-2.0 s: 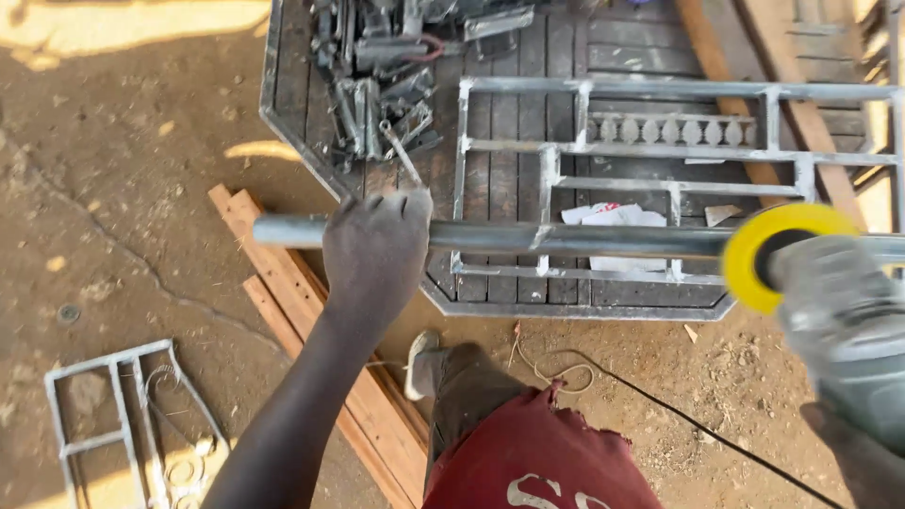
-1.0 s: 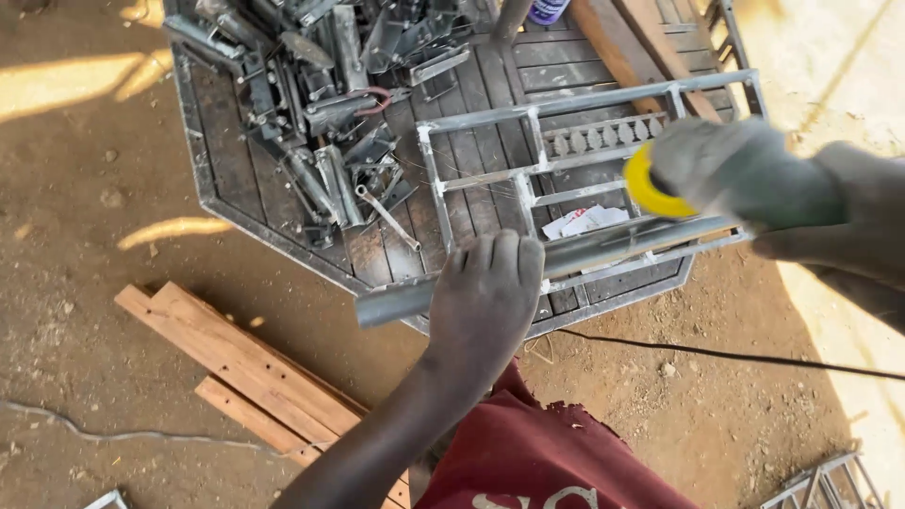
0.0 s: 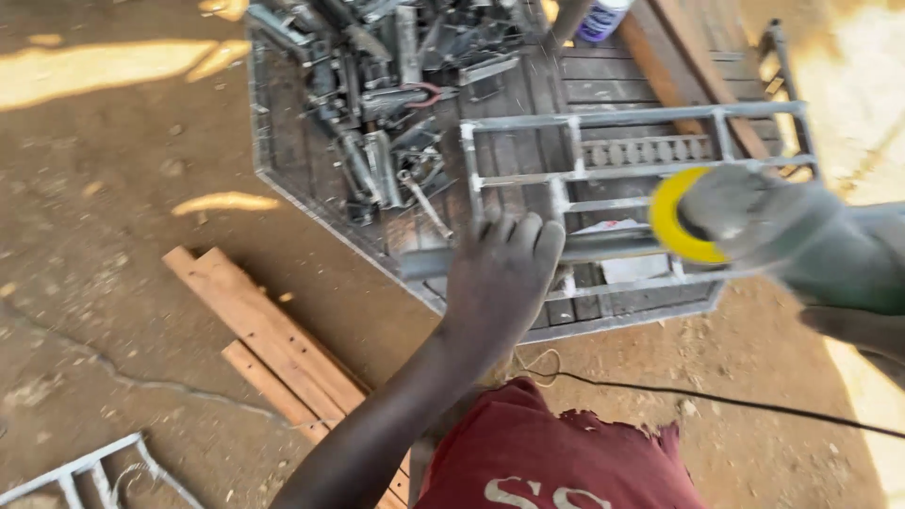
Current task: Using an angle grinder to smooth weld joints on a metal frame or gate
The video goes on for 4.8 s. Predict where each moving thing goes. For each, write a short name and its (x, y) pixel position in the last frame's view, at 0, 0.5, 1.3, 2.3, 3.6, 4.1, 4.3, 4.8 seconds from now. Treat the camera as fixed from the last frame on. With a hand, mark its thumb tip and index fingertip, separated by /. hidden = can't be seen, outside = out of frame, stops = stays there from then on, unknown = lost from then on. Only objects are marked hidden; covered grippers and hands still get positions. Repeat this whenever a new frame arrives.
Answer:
green angle grinder with yellow disc: (742, 226) (718, 224) (580, 228) (626, 234) (417, 227) (415, 217) (404, 218) (421, 218)
welded metal frame with ornament strip: (707, 262) (646, 251) (619, 220) (571, 211) (522, 265) (534, 257) (535, 258) (538, 269)
left hand: (548, 240)/(540, 246) (428, 216)/(430, 196) (426, 229)/(425, 221) (402, 256)/(411, 263) (416, 338)/(429, 346) (434, 332)/(435, 339) (439, 333)/(441, 341) (451, 338)/(453, 347)

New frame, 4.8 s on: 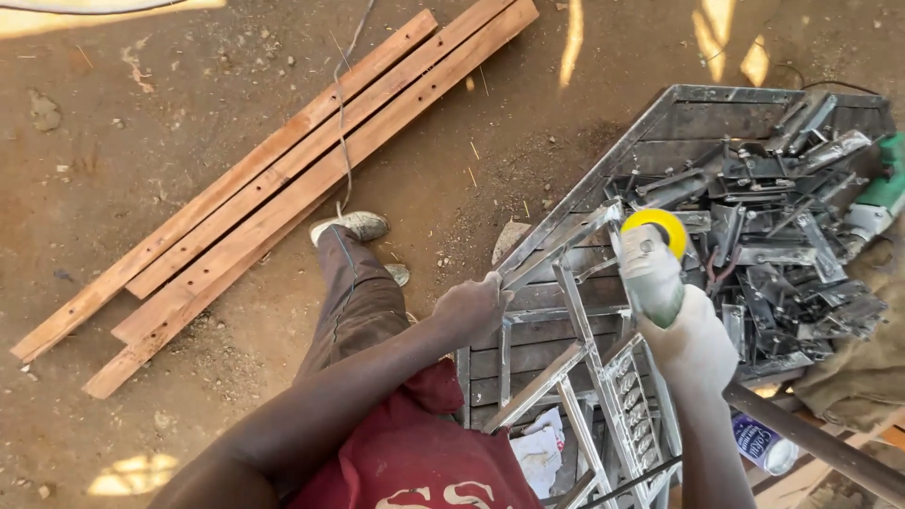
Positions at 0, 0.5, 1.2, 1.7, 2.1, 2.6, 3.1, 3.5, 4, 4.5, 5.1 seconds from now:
green angle grinder with yellow disc: (652, 279) (621, 281) (647, 291) (656, 264) (645, 272) (629, 339) (608, 507) outside outside outside outside
welded metal frame with ornament strip: (601, 407) (611, 410) (620, 422) (605, 419) (602, 418) (640, 433) (654, 465) (631, 476) (593, 469) (604, 495) outside
left hand: (507, 299)/(490, 298) (520, 304)/(504, 303) (526, 315)/(512, 313) (512, 316)/(497, 316) (510, 312)/(495, 311) (522, 288)/(507, 288) (516, 273)/(500, 280) (502, 293)/(483, 290) (450, 304)/(435, 296) (485, 404)/(485, 384) outside
right hand: (629, 313)/(679, 300) (615, 321)/(654, 297) (635, 333)/(682, 313) (628, 298)/(675, 283) (617, 300)/(657, 289) (596, 365)/(631, 366) (597, 500)/(595, 502) outside outside outside outside

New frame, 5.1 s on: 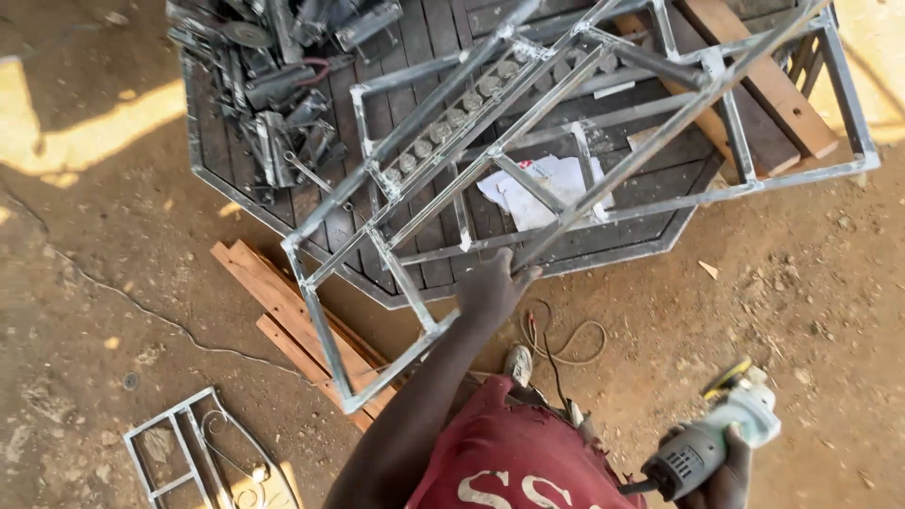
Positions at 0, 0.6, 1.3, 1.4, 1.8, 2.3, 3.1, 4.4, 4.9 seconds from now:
green angle grinder with yellow disc: (721, 431) (666, 334) (658, 326) (643, 311) (548, 269) (376, 261) (345, 233) (298, 227) (293, 220)
welded metal frame with ornament strip: (544, 134) (599, 164) (587, 134) (570, 134) (483, 144) (332, 135) (393, 96) (316, 128) (335, 131)
left hand: (535, 269)/(509, 268) (468, 156)/(443, 152) (478, 118)/(450, 90) (437, 112)/(414, 99) (280, 119)/(293, 131) (270, 150)/(280, 148) (284, 133)/(268, 140) (280, 130)/(293, 118) (294, 121)/(283, 110)
right hand: (730, 423)/(686, 421) (667, 333)/(646, 331) (649, 336)/(630, 335) (630, 329)/(624, 321) (527, 308)/(552, 284) (359, 304)/(392, 277) (313, 257)/(355, 245) (275, 245)/(317, 235) (269, 244)/(313, 228)

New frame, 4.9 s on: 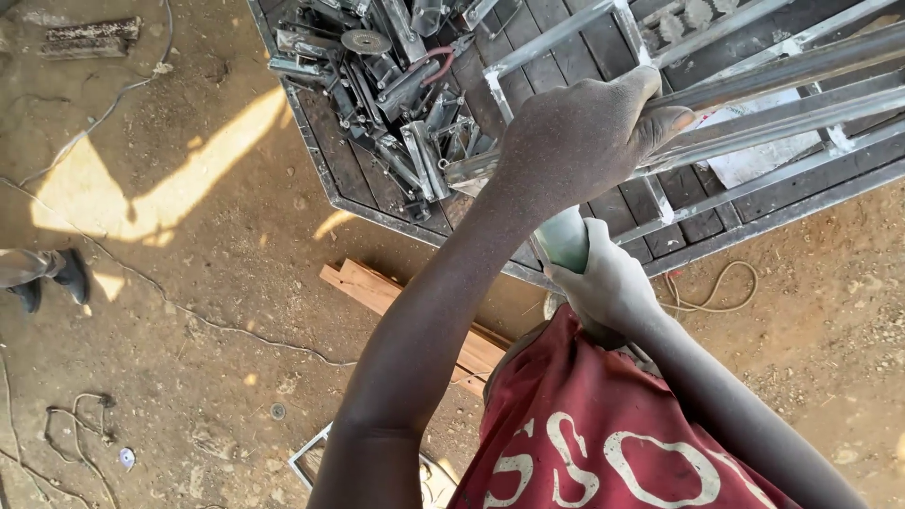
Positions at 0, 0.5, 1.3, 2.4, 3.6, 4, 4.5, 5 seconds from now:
green angle grinder with yellow disc: (563, 238) (555, 232) (680, 255) outside outside outside outside outside
welded metal frame with ornament strip: (771, 120) (761, 101) (807, 94) outside outside outside outside outside
left hand: (686, 121)/(628, 111) (677, 107)/(628, 91) (668, 113)/(625, 110) (702, 127)/(618, 115) outside outside outside outside
right hand: (551, 272)/(580, 240) (545, 270)/(579, 246) (666, 287)/(685, 265) outside outside outside outside outside

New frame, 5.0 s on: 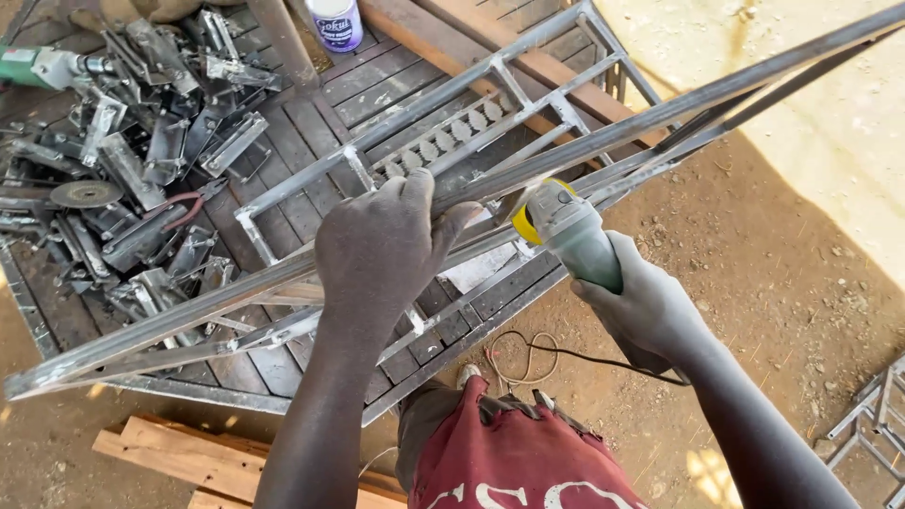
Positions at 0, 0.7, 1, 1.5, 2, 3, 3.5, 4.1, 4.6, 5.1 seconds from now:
green angle grinder with yellow disc: (584, 247) (605, 282) (522, 291) (480, 299) (412, 292) (350, 320) (499, 324) (583, 371) (605, 300) (605, 223)
welded metal frame with ornament strip: (481, 226) (474, 216) (419, 212) (351, 232) (333, 210) (309, 210) (362, 206) (417, 210) (441, 222) (528, 219)
left hand: (481, 212)/(421, 209) (473, 203)/(418, 211) (358, 206)/(349, 199) (324, 251)/(308, 268) (290, 221)/(296, 205) (277, 216)/(280, 199) (304, 219)/(291, 205) (132, 274)/(110, 283) (477, 197)/(433, 172) (610, 185)/(554, 160)
right hand: (580, 287)/(601, 266) (601, 315)/(612, 282) (508, 331)/(524, 291) (461, 313)/(485, 298) (387, 335)/(431, 304) (332, 366)/(373, 319) (476, 348)/(497, 338) (570, 378)/(569, 380) (584, 328)/(609, 313) (596, 258)/(621, 242)

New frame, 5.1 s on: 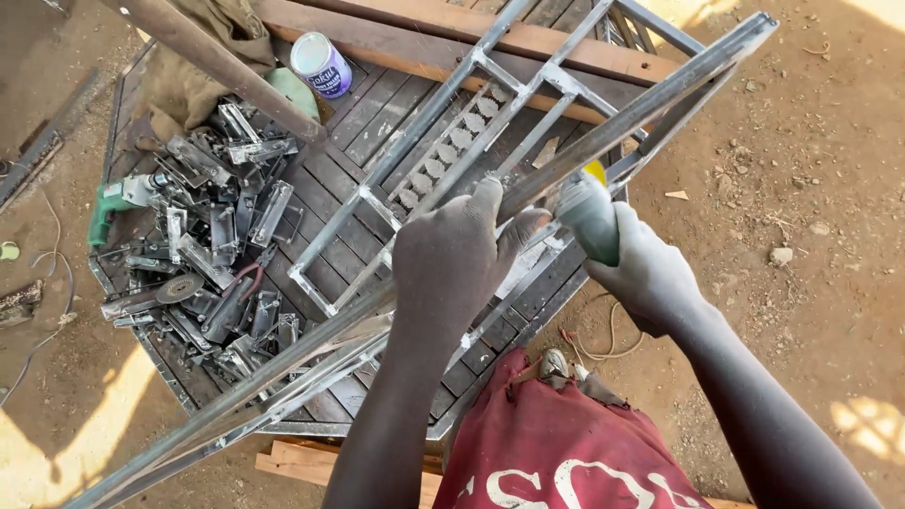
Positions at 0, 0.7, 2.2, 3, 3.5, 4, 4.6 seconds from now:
green angle grinder with yellow disc: (594, 223) (607, 232) (651, 222) (709, 195) (701, 233) (769, 219) outside
welded metal frame with ornament strip: (474, 269) (470, 266) (490, 254) (483, 252) (452, 258) (439, 289) (413, 333)
left hand: (543, 218)/(492, 197) (544, 215)/(486, 193) (538, 215)/(486, 228) (526, 201)/(470, 214) (520, 207)/(471, 206) (510, 198)/(463, 228) (404, 318)/(359, 327)
right hand: (590, 264)/(618, 238) (606, 275)/(629, 227) (627, 255)/(661, 229) (702, 221)/(691, 207) (714, 238)/(675, 224) (788, 227)/(735, 213) outside

